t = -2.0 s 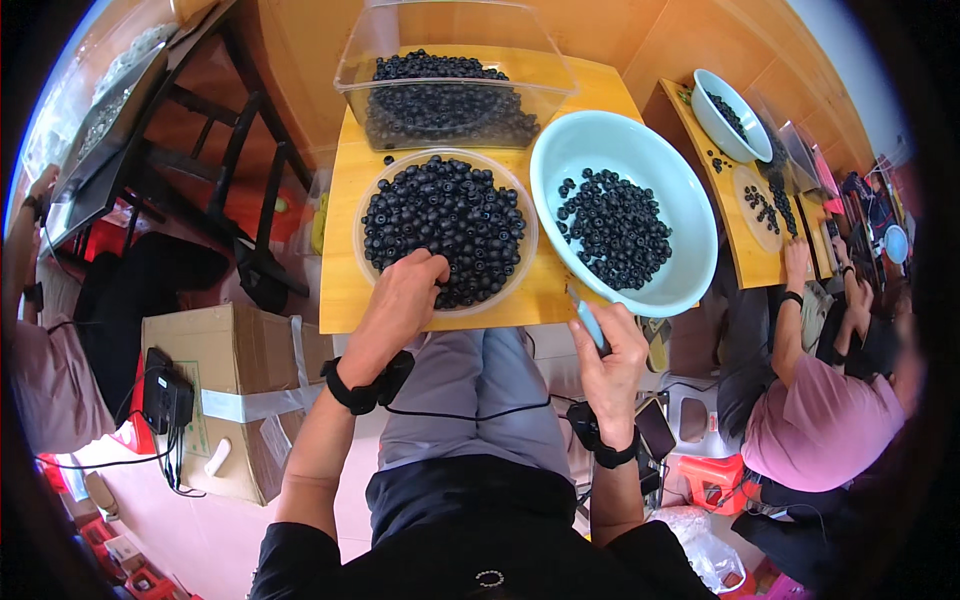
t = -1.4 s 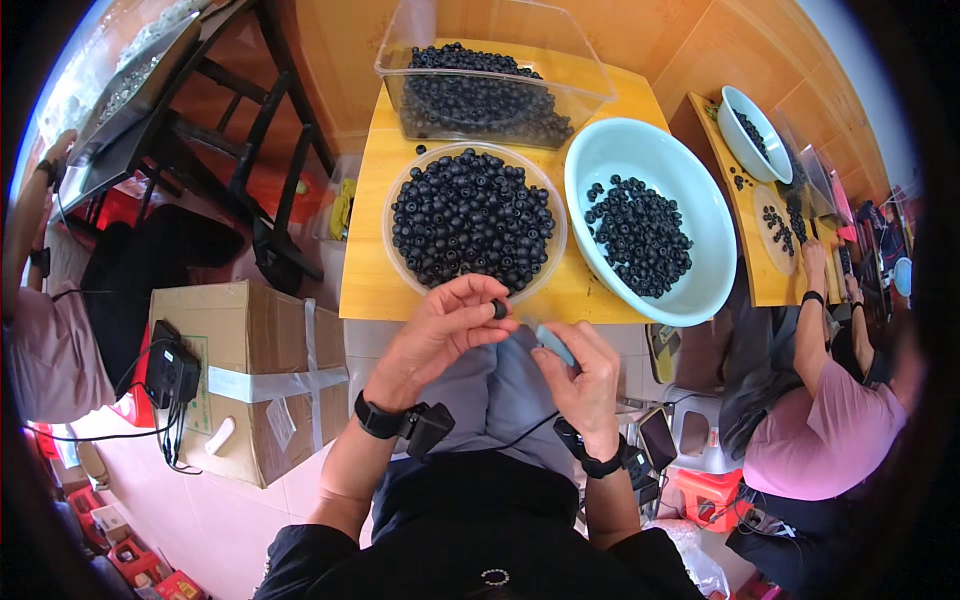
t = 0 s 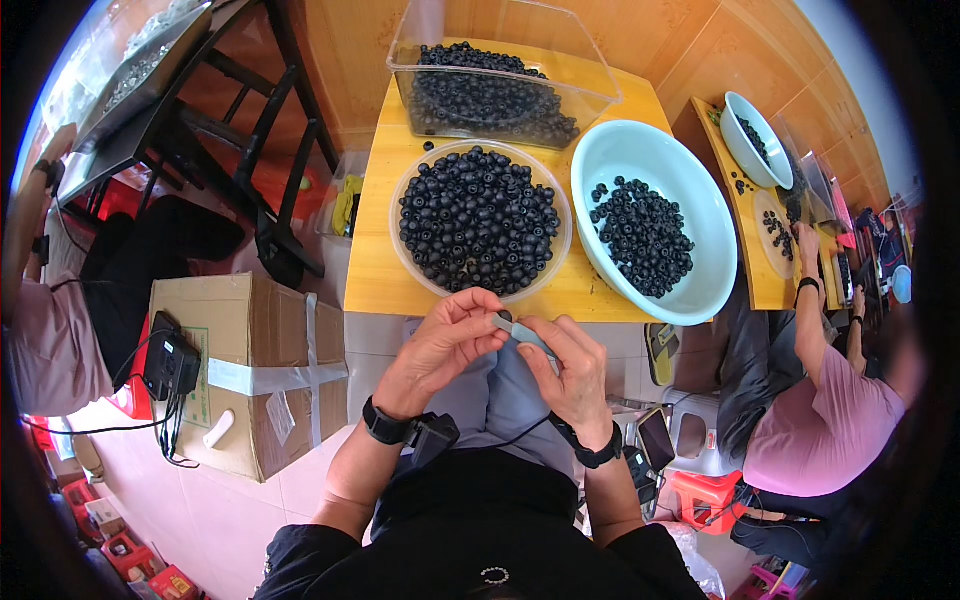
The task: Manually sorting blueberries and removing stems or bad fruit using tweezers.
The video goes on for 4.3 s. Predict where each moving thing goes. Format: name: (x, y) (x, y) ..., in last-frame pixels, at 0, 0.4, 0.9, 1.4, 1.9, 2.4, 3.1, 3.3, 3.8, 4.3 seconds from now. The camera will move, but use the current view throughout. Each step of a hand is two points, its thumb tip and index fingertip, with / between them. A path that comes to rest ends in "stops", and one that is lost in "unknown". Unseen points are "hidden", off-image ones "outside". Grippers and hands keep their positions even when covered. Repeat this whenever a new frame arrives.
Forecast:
light blue craft knife: (526, 337) (525, 336) (557, 314) (582, 325) (623, 317) (589, 333) (563, 328) (558, 326) (547, 332) (549, 300)
dark round berry: hidden hidden hidden hidden hidden (478, 275) (480, 255) (490, 266) (494, 298) (490, 278)
left hand: (488, 316)/(495, 303) (484, 316)/(489, 304) (483, 323)/(482, 309) (492, 325)/(497, 307) (476, 275)/(475, 258) (479, 285)/(481, 266) (478, 267)/(486, 244) (487, 276)/(488, 257) (485, 303)/(486, 287) (479, 281)/(483, 265)
right hand: (527, 345)/(530, 321) (520, 343)/(526, 322) (548, 323)/(551, 302) (560, 334)/(566, 306) (608, 317)/(616, 296) (578, 334)/(584, 319) (557, 334)/(558, 322) (550, 331)/(553, 320) (537, 338)/(542, 328) (546, 313)/(548, 294)

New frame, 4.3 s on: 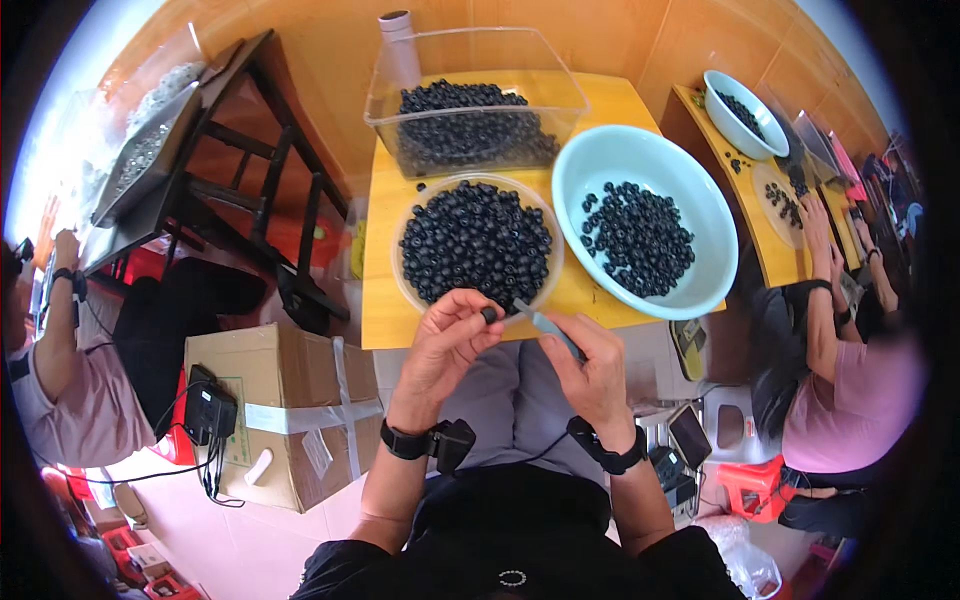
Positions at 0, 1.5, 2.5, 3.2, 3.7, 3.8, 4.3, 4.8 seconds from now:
light blue craft knife: (547, 327) (529, 367) hidden (511, 295) (485, 296) (503, 284) (554, 306) (531, 313)
dark round berry: (489, 313) (510, 371) hidden hidden hidden hidden hidden hidden
dark round berry: hidden hidden hidden hidden hidden hidden (512, 321) (490, 322)
left hand: (479, 317)/(481, 302) (499, 373)/(500, 347) (115, 463)/(202, 76) (314, 338)/(364, 266) (461, 371)/(471, 358) (457, 369)/(466, 354) (517, 336)/(509, 310) (490, 331)/(492, 308)
right hand: (546, 339)/(546, 321) (514, 387)/(511, 356) (573, 338)/(572, 326) (513, 318)/(520, 306) (499, 315)/(501, 302) (507, 309)/(510, 296) (522, 311)/(522, 306) (528, 329)/(521, 314)

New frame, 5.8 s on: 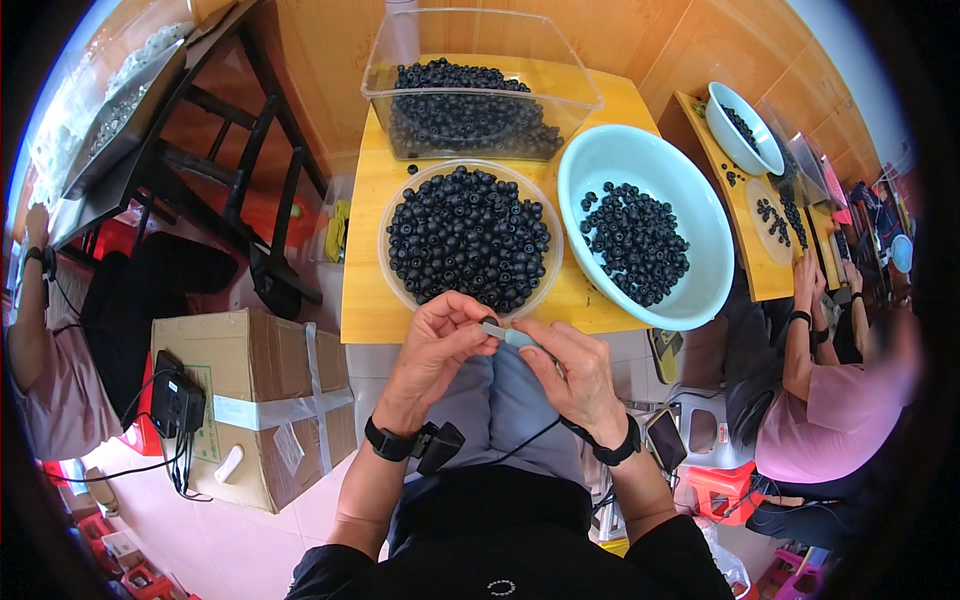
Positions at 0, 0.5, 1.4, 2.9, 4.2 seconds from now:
light blue craft knife: (519, 339) (539, 301) (527, 328) (529, 351) (597, 334)
dark round berry: (489, 321) (480, 358) (477, 328) (490, 351) hidden
left hand: (478, 327)/(477, 312) (469, 356)/(465, 342) (465, 331)/(463, 317) (477, 356)/(475, 337) (483, 306)/(482, 290)
right hand: (522, 350)/(522, 323) (540, 314)/(544, 293) (530, 338)/(532, 316) (520, 355)/(521, 325) (589, 337)/(594, 319)

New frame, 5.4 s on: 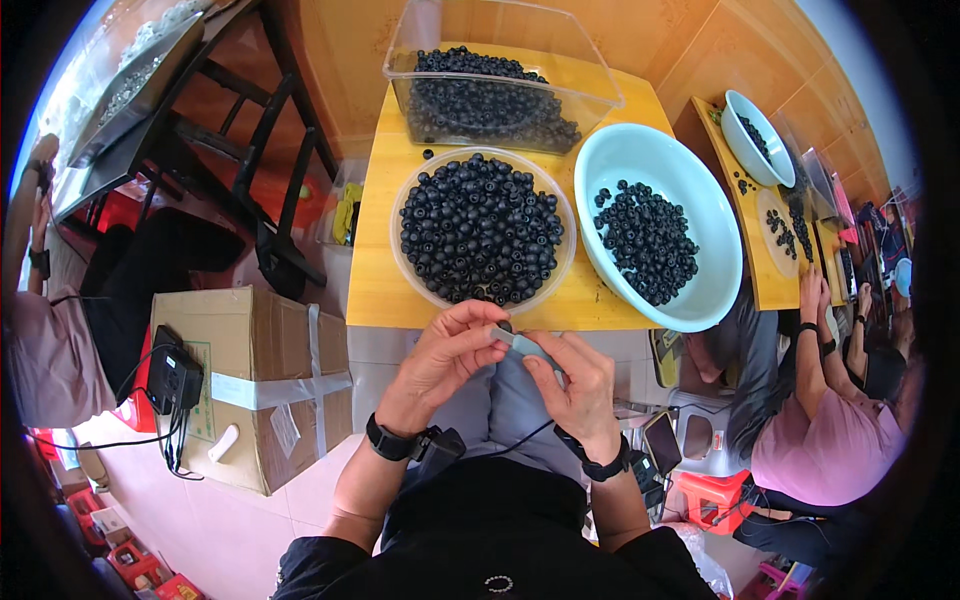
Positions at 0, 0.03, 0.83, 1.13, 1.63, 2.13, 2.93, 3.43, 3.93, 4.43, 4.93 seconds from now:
light blue craft knife: (526, 346) (526, 346) (558, 327) (519, 364) (693, 291) (631, 328) (528, 344) (523, 340) (523, 342) (552, 327) (513, 346)
left hand: (488, 328)/(499, 310) (488, 328)/(498, 310) (480, 336)/(483, 320) (496, 357)/(498, 331) (459, 286)/(460, 274) (477, 261)/(486, 248) (487, 316)/(496, 299) (487, 324)/(494, 307) (487, 326)/(490, 310) (475, 329)/(478, 317) (476, 329)/(478, 317)
right hand: (527, 359)/(532, 336) (527, 359)/(532, 335) (555, 335)/(556, 320) (511, 376)/(512, 341) (672, 295)/(692, 266) (621, 326)/(628, 311) (529, 354)/(534, 332) (523, 352)/(530, 331) (524, 353)/(528, 332) (555, 336)/(557, 322) (517, 357)/(518, 335)

